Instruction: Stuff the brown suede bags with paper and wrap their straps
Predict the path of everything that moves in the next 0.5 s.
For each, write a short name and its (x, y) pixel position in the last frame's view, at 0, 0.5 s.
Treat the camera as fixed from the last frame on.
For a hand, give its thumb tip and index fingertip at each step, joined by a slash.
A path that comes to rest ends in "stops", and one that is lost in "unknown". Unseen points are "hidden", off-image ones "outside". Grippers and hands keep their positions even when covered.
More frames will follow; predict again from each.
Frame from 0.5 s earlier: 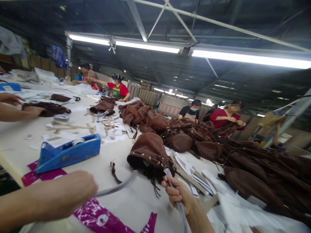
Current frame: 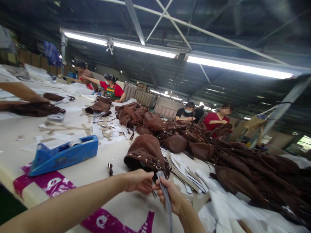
left hand: (157, 171)/(154, 184) (157, 162)/(159, 174)

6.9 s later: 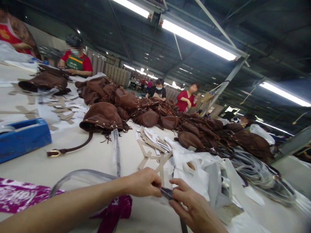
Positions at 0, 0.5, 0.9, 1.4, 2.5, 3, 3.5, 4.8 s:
long bag strap in translucent wrapping: (111, 178) (108, 170) (103, 166) (103, 166) (103, 170) stops
small paper strip: hidden hidden (147, 160) (145, 167) (145, 165) (144, 166) hidden hidden
left hand: (159, 195)/(157, 196) (149, 176)/(147, 179) (142, 168)/(140, 169) (140, 170)/(140, 170) (141, 170)/(142, 166) (143, 169)/(142, 166) (143, 165)/(143, 167) (137, 168)/(138, 164)
right hand: (174, 201)/(169, 204) (153, 177)/(154, 183) (144, 170)/(145, 171) (147, 171)/(144, 176) (145, 163)/(147, 164) (151, 170)/(144, 172) (147, 170)/(144, 171) (140, 168)/(139, 170)

